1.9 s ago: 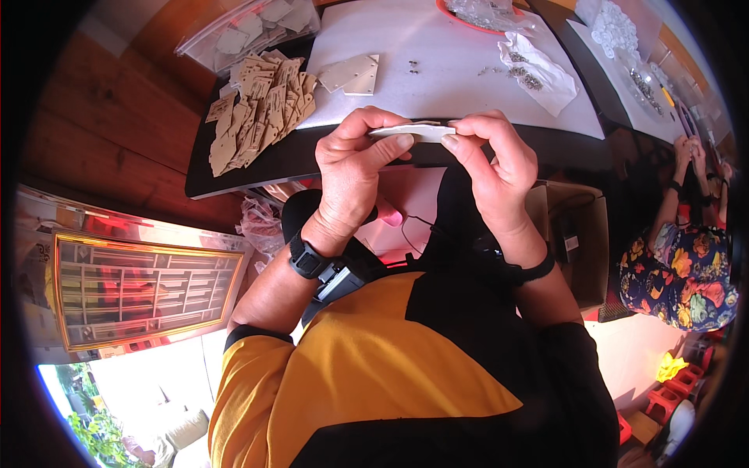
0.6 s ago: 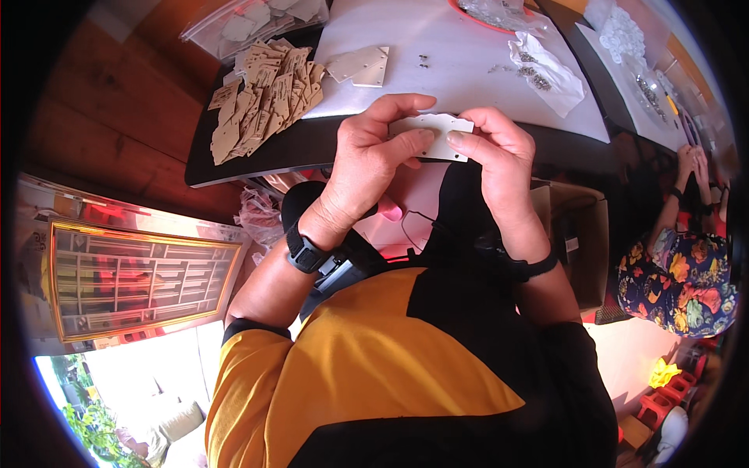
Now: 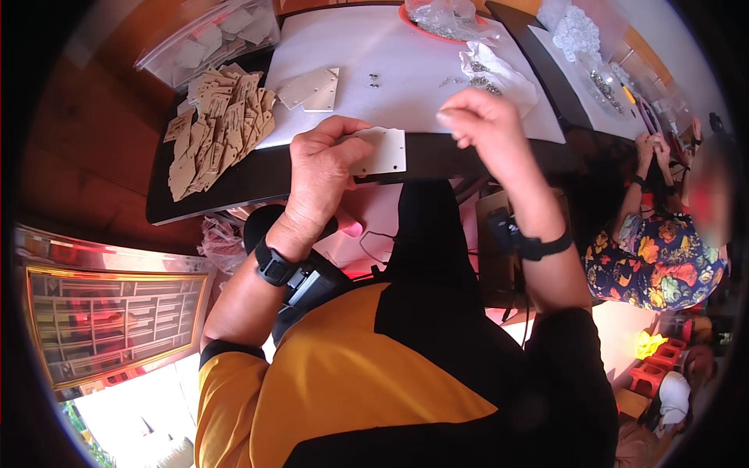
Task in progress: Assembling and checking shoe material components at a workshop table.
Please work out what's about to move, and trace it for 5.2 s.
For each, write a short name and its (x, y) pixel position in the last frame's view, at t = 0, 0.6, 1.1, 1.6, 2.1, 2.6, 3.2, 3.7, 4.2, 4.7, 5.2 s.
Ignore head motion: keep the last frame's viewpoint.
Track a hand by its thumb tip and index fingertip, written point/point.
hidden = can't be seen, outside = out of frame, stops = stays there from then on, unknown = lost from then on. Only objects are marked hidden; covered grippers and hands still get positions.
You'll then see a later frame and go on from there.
white and tan perforated shoe cards: (377, 151) (378, 153) (380, 151) (379, 153) (371, 152) (352, 144) (356, 139) (352, 131) (347, 128) stops
left hand: (365, 142)/(371, 134) (367, 146)/(373, 134) (369, 142)/(373, 132) (366, 146)/(373, 135) (346, 142)/(353, 132) (343, 130)/(344, 128) (348, 127)/(347, 123) (343, 123)/(345, 116) (340, 120)/(343, 111) stops
right hand: (442, 114)/(441, 117) (452, 87)/(449, 82) (451, 88)/(451, 85) (461, 96)/(457, 91) (437, 99)/(439, 99) (420, 93)/(417, 89) stops

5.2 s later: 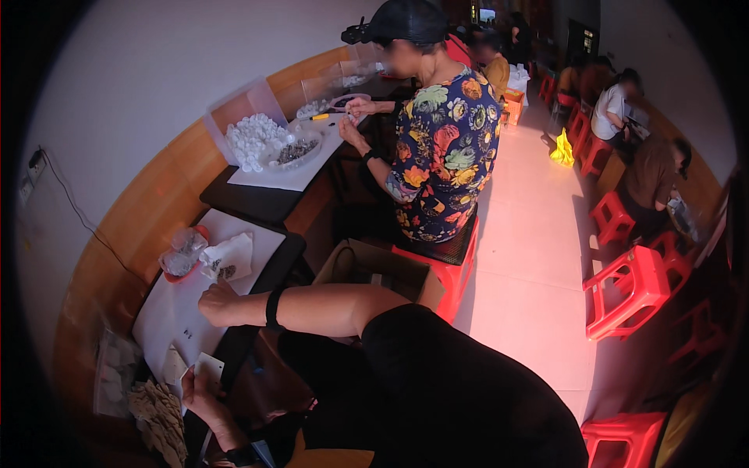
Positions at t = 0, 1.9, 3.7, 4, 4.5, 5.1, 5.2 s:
white and tan perforated shoe cards: (207, 371) (215, 366) (213, 380) (206, 372) (202, 362) (216, 351) (216, 351)
small metal rivet: hidden (207, 353) hidden hidden hidden (211, 336) (211, 336)
left hand: (199, 371)/(197, 364) (210, 366)/(207, 359) (206, 381)/(200, 371) (198, 374)/(194, 364) (201, 374)/(195, 364) (215, 363)/(206, 352) (215, 363)/(206, 352)
right hand: (220, 312)/(216, 312) (209, 349)/(206, 347) (206, 367)/(205, 366) (205, 366)/(203, 361) (200, 343)/(198, 340) (213, 336)/(210, 336) (214, 336)/(211, 336)

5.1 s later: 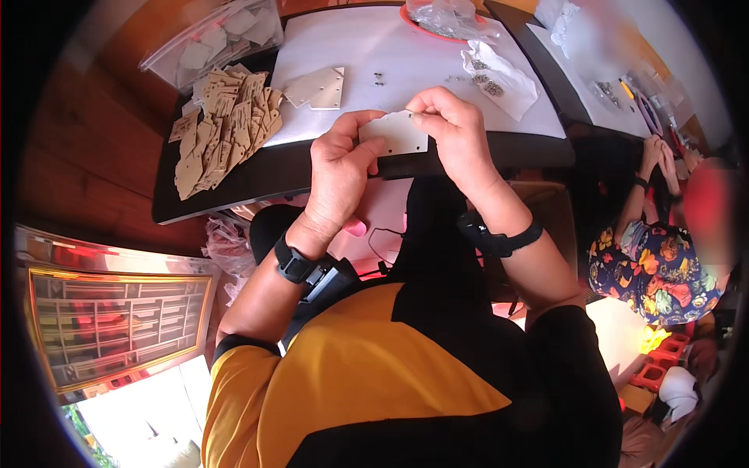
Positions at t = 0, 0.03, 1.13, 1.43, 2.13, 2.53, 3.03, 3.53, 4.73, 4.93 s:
white and tan perforated shoe cards: (397, 133) (397, 133) (406, 148) (405, 148) (406, 148) (404, 147) (402, 147) (394, 146) (402, 147) (407, 145)
small metal rivet: (411, 115) (412, 115) (422, 130) (421, 130) (423, 130) (420, 129) (417, 128) hidden hidden hidden
left hand: (380, 141)/(382, 119) (380, 142)/(383, 120) (386, 154)/(395, 131) (387, 156)/(394, 131) (386, 156)/(394, 131) (384, 155)/(391, 131) (383, 154)/(388, 131) (384, 154)/(389, 128) (390, 154)/(392, 129) (391, 153)/(391, 130)
right hand: (414, 117)/(410, 113) (414, 118)/(411, 113) (465, 86)/(465, 83) (476, 88)/(474, 86) (461, 99)/(461, 95) (465, 103)/(466, 100) (465, 101)/(468, 99) (407, 125)/(413, 121) (400, 130)/(398, 122) (408, 130)/(404, 122)

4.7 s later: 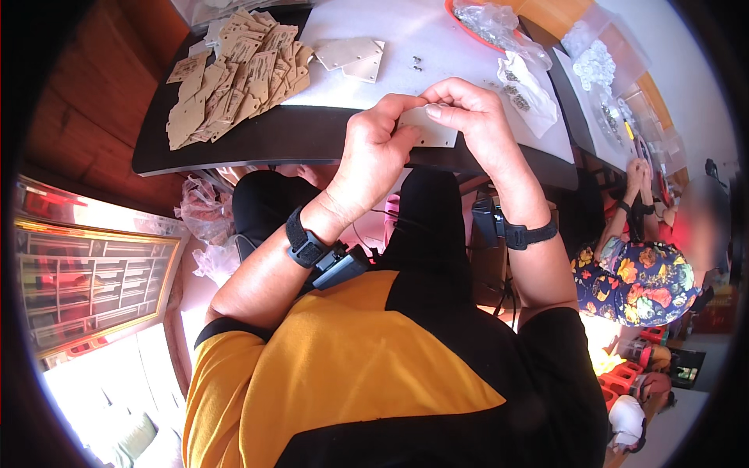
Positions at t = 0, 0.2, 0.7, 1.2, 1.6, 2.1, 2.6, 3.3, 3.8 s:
right hand: (429, 110)/(427, 102) (438, 111)/(435, 102) (449, 110)/(439, 105) (450, 118)/(439, 109) (489, 81)/(491, 80) (487, 87)/(489, 83) (486, 83)/(488, 82) (427, 114)/(431, 108) (428, 113)/(432, 110)

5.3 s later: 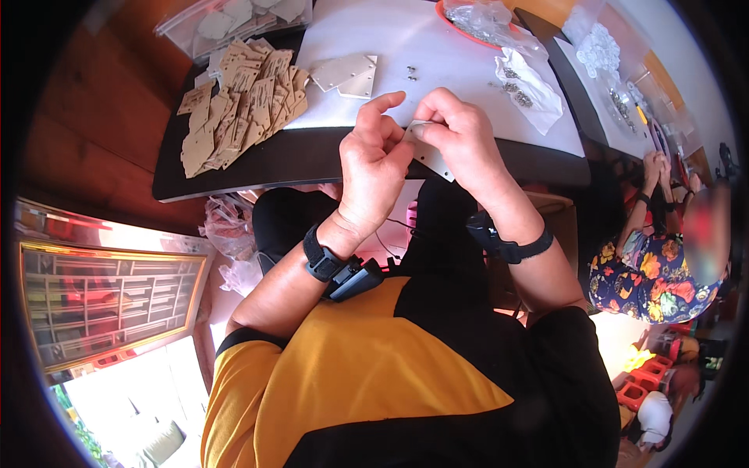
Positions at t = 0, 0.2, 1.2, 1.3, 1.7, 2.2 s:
white and tan perforated shoe cards: (428, 153) (432, 160) (409, 150) stops
left hand: (408, 145)/(404, 108) (409, 148)/(406, 101) (378, 151)/(379, 115) (396, 163)/(403, 136) (406, 174)/(415, 155) (417, 182)/(428, 158)
right hand: (423, 128)/(423, 118) (424, 132)/(421, 125) (442, 102)/(444, 99) (438, 86)/(438, 81) (420, 82)/(422, 75) (436, 115)/(443, 115)

